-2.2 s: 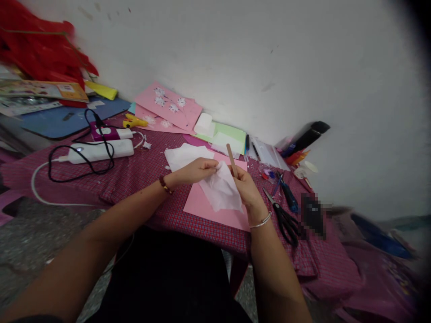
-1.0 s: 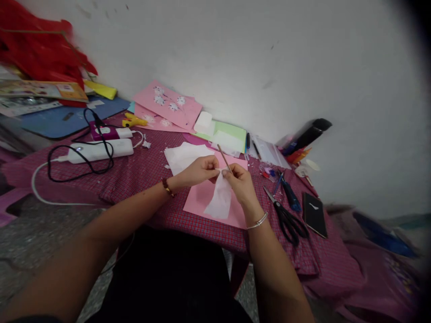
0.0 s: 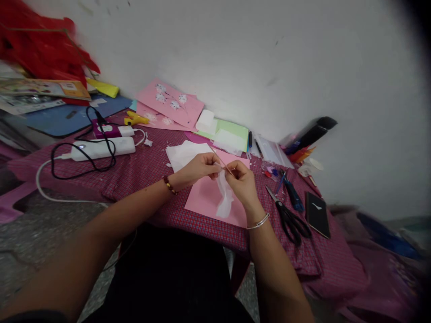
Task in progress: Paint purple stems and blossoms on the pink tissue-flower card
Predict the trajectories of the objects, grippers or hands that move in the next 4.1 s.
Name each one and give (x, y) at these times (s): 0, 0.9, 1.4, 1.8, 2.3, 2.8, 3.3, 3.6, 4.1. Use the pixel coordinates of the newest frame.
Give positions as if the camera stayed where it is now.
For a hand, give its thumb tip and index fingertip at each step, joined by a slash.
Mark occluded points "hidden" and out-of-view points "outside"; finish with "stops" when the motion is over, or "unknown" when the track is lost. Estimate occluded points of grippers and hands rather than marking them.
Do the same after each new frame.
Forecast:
white tissue sheet: (225, 195) (227, 189) (222, 192) (221, 188) (224, 191) (224, 187) (226, 185) (227, 179) (224, 187)
thin brown stick tool: (221, 161) (222, 157) (223, 157) (226, 154) (225, 156) (232, 155) (233, 153) (243, 150) (218, 161)
left hand: (222, 169)/(220, 167) (223, 170)/(221, 169) (221, 165)/(218, 166) (218, 165)/(217, 163) (220, 171)/(218, 171) (220, 163)/(213, 164) (220, 170)/(217, 170) (215, 157)/(214, 159) (224, 167)/(222, 183)
right hand: (226, 173)/(225, 171) (222, 173)/(226, 173) (224, 173)/(227, 171) (225, 174)/(230, 174) (225, 170)/(227, 172) (228, 167)/(232, 171) (230, 167)/(233, 171) (237, 164)/(240, 167) (224, 173)/(222, 174)

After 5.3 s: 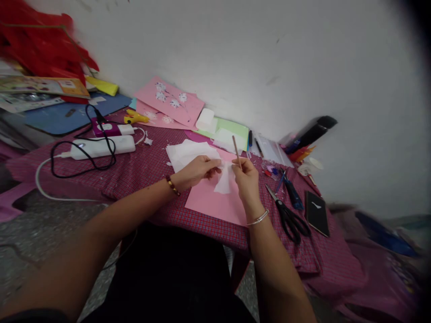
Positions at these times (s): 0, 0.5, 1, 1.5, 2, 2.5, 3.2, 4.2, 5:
white tissue sheet: (224, 179) (205, 142) (213, 147) (217, 159) (223, 150) (217, 156) (221, 155) (220, 157) (223, 164)
thin brown stick tool: (236, 151) (240, 156) (239, 158) (237, 160) (246, 159) (237, 159) (239, 161) (238, 159) (243, 156)
left hand: (222, 161)/(218, 170) (218, 160)/(216, 157) (221, 163)/(217, 162) (228, 166)/(221, 169) (221, 160)/(217, 165) (229, 170)/(224, 173) (223, 164)/(222, 169) (226, 170)/(222, 178) (222, 171)/(218, 173)
right hand: (234, 165)/(235, 164) (228, 165)/(226, 165) (226, 166)/(231, 170) (224, 168)/(231, 171) (231, 164)/(234, 169) (226, 164)/(232, 170) (227, 166)/(233, 170) (226, 165)/(229, 169) (231, 165)/(233, 159)

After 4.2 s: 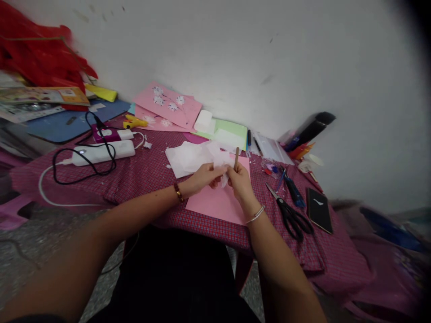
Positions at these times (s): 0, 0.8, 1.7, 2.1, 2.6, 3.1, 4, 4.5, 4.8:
white tissue sheet: (218, 158) (222, 164) (220, 151) (217, 157) (216, 159) (222, 162) (223, 163) (221, 167) (221, 167)
thin brown stick tool: (236, 159) (241, 156) (232, 160) (232, 159) (232, 159) (232, 160) (230, 159) stops
left hand: (225, 170)/(222, 178) (221, 172)/(217, 174) (223, 173)/(220, 171) (223, 172)/(220, 173) (220, 178)/(216, 181) (220, 169)/(217, 170) (219, 170)/(224, 150) (217, 170)/(220, 171) (217, 169)/(219, 171)
right hand: (225, 166)/(228, 169) (229, 165)/(232, 159) (223, 168)/(228, 167) (224, 172)/(228, 170) (226, 173)/(227, 168) (222, 170)/(226, 171) (223, 170)/(226, 172) stops

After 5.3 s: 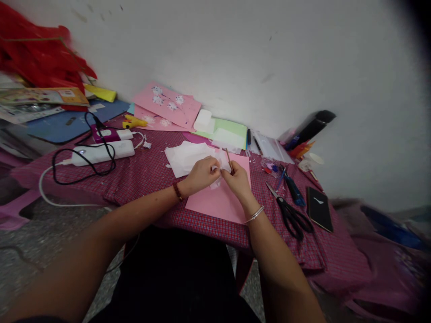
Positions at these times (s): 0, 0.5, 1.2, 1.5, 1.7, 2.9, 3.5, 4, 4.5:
white tissue sheet: (221, 167) (220, 167) (222, 167) (223, 167) (223, 166) (224, 158) (219, 157) (221, 156) (222, 153)
thin brown stick tool: (229, 160) (229, 161) (230, 160) (235, 157) (237, 157) (237, 156) (233, 158) (235, 156) (237, 159)
left hand: (215, 170)/(218, 171) (217, 171)/(217, 172) (218, 173)/(219, 175) (217, 173)/(218, 173) (215, 172)/(217, 172) (216, 164)/(217, 163) (213, 151)/(218, 165) (218, 168)/(220, 171) (216, 170)/(219, 171)
right hand: (223, 171)/(229, 174) (224, 171)/(227, 174) (224, 169)/(227, 173) (227, 166)/(231, 170) (228, 164)/(232, 168) (228, 165)/(230, 167) (226, 166)/(229, 169) (227, 166)/(229, 167) (225, 167)/(227, 164)

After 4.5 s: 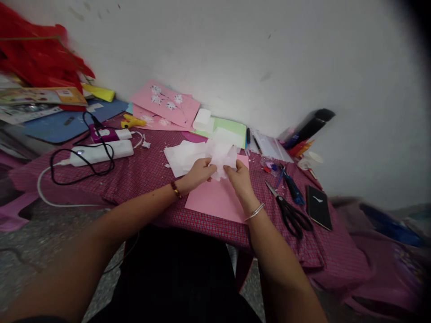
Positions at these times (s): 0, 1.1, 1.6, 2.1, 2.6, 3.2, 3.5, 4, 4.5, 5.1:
white tissue sheet: (222, 153) (222, 155) (222, 153) (221, 153) (221, 151) (220, 152) (224, 154) (224, 153) (222, 163) (223, 161)
left hand: (216, 169)/(218, 171) (223, 168)/(221, 177) (219, 165)/(217, 173) (218, 162)/(215, 170) (218, 160)/(216, 169) (221, 165)/(216, 180) (221, 167)/(218, 174) (214, 164)/(209, 162) (219, 175)/(214, 177) (221, 175)/(220, 179)

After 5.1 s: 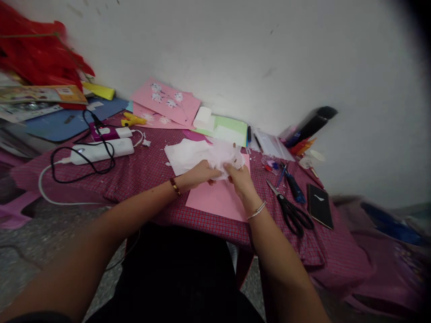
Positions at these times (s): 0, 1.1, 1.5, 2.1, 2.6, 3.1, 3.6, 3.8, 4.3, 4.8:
white tissue sheet: (224, 159) (227, 158) (227, 158) (226, 154) (219, 159) (218, 159) (220, 172) (220, 168) (221, 173) (221, 173)
thin brown stick tool: (234, 151) (237, 150) (239, 151) (260, 147) (234, 161) (243, 159) (232, 164) stops
left hand: (222, 174)/(221, 177) (225, 167)/(219, 177) (220, 162)/(214, 179) (218, 160)/(215, 170) (218, 164)/(216, 175) (217, 162)/(214, 173) (219, 160)/(217, 165) (215, 166)/(223, 155) (221, 173)/(227, 163) (219, 173)/(230, 159)
right hand: (223, 164)/(228, 166) (226, 163)/(230, 166) (228, 162)/(232, 166) (243, 156)/(243, 153) (235, 165)/(227, 160) (236, 165)/(226, 158) (226, 168)/(221, 166) (225, 166)/(223, 168) (225, 170)/(223, 172) (223, 170)/(223, 173)

